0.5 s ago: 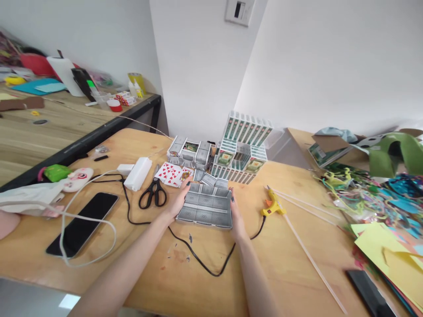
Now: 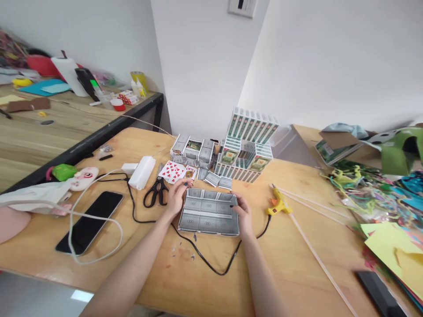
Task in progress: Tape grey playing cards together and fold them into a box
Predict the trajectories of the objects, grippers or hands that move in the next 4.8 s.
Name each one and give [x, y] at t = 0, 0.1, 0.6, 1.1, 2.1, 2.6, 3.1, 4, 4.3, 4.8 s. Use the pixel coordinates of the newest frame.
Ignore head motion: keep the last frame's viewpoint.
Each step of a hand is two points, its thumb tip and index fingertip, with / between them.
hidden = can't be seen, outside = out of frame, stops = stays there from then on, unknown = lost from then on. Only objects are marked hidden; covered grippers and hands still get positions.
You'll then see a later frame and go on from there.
grey playing-card box: [210, 212] [209, 212] [209, 208] [210, 210] [206, 217] [210, 230] stops
red face playing card: [190, 173] [190, 173] [191, 172] [191, 174] [195, 171] [206, 189] [222, 180] [222, 185] [223, 187] [222, 189]
left hand: [186, 187]/[192, 182] [185, 181]/[187, 177] [192, 178]/[185, 169] [190, 178]/[186, 169] [193, 175]/[196, 171] [206, 187]/[208, 187] [206, 184]/[209, 179] [208, 171]/[211, 170] [213, 169]/[212, 171] [213, 170]/[215, 166]
right hand: [235, 208]/[233, 195] [234, 208]/[233, 195] [235, 203]/[232, 194] [235, 204]/[233, 195] [233, 191]/[228, 195] [217, 191]/[216, 189] [232, 182]/[232, 180] [234, 185]/[234, 183] [234, 186]/[231, 185] [232, 187]/[230, 185]

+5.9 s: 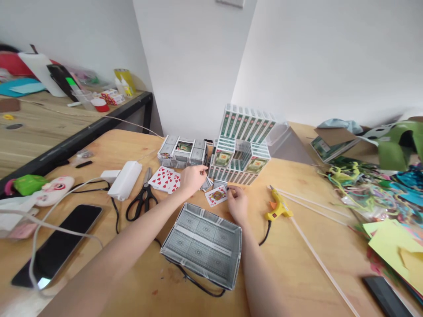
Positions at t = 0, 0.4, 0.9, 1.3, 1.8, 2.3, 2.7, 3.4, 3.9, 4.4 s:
grey playing-card box: [203, 244] [203, 244] [203, 244] [203, 244] [204, 240] [205, 238] [204, 238] [204, 239] [204, 239] [206, 232]
bunch of folded grey card pieces: [208, 184] [205, 182] [201, 191] [201, 191] [201, 191] [201, 191] [201, 191] [201, 191] [210, 193] [207, 188]
left hand: [203, 172]/[207, 168] [201, 171]/[205, 170] [181, 184]/[182, 180] [180, 183]/[182, 179] [185, 185]/[188, 183] [198, 170]/[199, 172] [204, 171]/[208, 163] [208, 169]/[211, 163] [211, 176]/[209, 168] [200, 183]/[203, 179]
right hand: [230, 191]/[227, 188] [231, 192]/[231, 184] [233, 188]/[234, 184] [223, 214]/[222, 204] [228, 221]/[222, 217] [228, 220]/[220, 214] [228, 220]/[221, 211] [226, 221]/[222, 208] [227, 221]/[222, 208] [223, 211]/[220, 218]

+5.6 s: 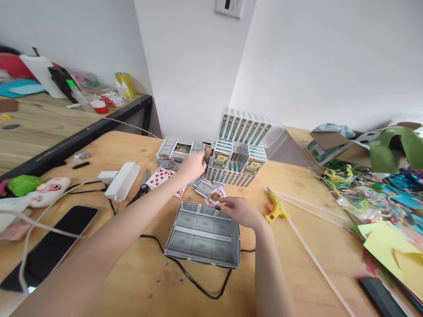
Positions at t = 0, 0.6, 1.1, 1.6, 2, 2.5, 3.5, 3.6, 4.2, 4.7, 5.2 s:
red face playing card: [216, 196] [216, 196] [216, 196] [216, 196] [216, 197] [217, 194] [220, 211] stops
bunch of folded grey card pieces: [204, 188] [204, 188] [204, 188] [204, 188] [203, 186] [202, 185] [213, 188] [213, 188] [208, 185] [210, 186] [211, 184]
left hand: [203, 162]/[207, 154] [205, 167]/[206, 160] [204, 176]/[204, 171] [196, 171]/[198, 161] [192, 189]/[195, 176] [194, 191]/[195, 175] [204, 192]/[205, 183] [205, 193]/[206, 184] [202, 186]/[202, 181] [203, 191]/[208, 180] [199, 184]/[201, 174]
right hand: [220, 208]/[217, 204] [220, 207]/[216, 205] [219, 206]/[216, 204] [223, 198]/[219, 203] [221, 197]/[226, 187] [220, 197]/[221, 195] [222, 194]/[225, 186] [223, 195]/[225, 186] [232, 189]/[234, 192] [221, 189]/[223, 184] [227, 186]/[228, 185]

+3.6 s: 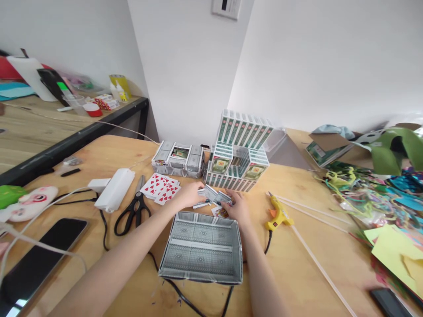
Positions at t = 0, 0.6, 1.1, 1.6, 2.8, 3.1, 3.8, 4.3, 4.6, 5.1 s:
bunch of folded grey card pieces: [213, 195] [207, 192] [209, 194] [210, 191] [209, 195] [211, 194] [212, 194] [210, 194] [190, 189] [191, 186]
left hand: [205, 200]/[205, 191] [201, 193]/[201, 188] [202, 198]/[208, 187] [197, 190]/[199, 181] [207, 198]/[211, 191] [207, 197]/[210, 189] [206, 197]/[208, 193] [206, 198]/[206, 186] [188, 191]/[189, 184] [188, 193]/[183, 181]
right hand: [223, 202]/[225, 192] [233, 196]/[235, 199] [221, 197]/[223, 190] [228, 193]/[228, 191] [218, 198]/[215, 193] [221, 193]/[217, 203] [220, 198]/[215, 196] [217, 199]/[217, 192] [220, 196]/[216, 194] [223, 194]/[218, 201]

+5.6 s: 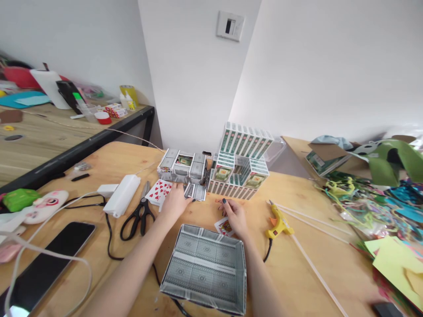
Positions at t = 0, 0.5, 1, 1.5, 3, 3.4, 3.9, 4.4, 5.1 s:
grey playing-card box: [204, 268] [204, 268] [204, 268] [204, 268] [206, 213] [209, 226] [210, 224] [200, 224] [198, 217]
red face playing card: [224, 227] [224, 227] [224, 226] [222, 207] [244, 208] [248, 218] [255, 220] [234, 214] [239, 217]
left hand: [191, 198]/[185, 187] [186, 201]/[189, 187] [185, 196]/[188, 187] [188, 206]/[191, 202] [186, 233]/[193, 209] [176, 254]/[186, 225] [195, 241]/[187, 207] [192, 238]/[180, 215] [183, 233]/[177, 208]
right hand: [225, 201]/[220, 207] [229, 217]/[228, 208] [234, 233]/[232, 217] [228, 213]/[228, 202] [243, 214]/[244, 213] [247, 224]/[244, 219] [249, 221]/[245, 225] [227, 215]/[225, 197] [238, 217]/[235, 204]

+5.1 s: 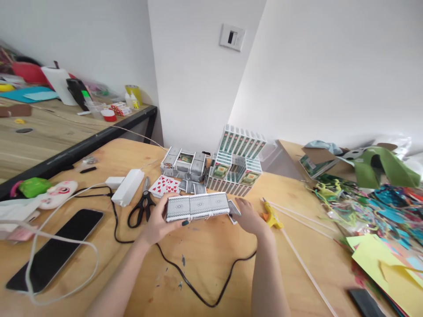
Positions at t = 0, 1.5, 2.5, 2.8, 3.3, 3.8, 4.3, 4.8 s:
grey playing-card box: [198, 207] [200, 202] [199, 201] [200, 201] [202, 224] stops
left hand: [184, 220]/[179, 198] [206, 217]/[210, 192] [183, 199]/[186, 188] [184, 196]/[186, 192] [178, 206]/[186, 198] [196, 225]/[200, 234] [187, 204]/[189, 210] [187, 205]/[189, 210]
right hand: [233, 210]/[231, 199] [215, 215]/[211, 189] [219, 206]/[212, 190] [218, 203]/[213, 190] [234, 202]/[225, 199] [228, 207]/[228, 210] [241, 197]/[245, 201] [228, 228]/[227, 236]

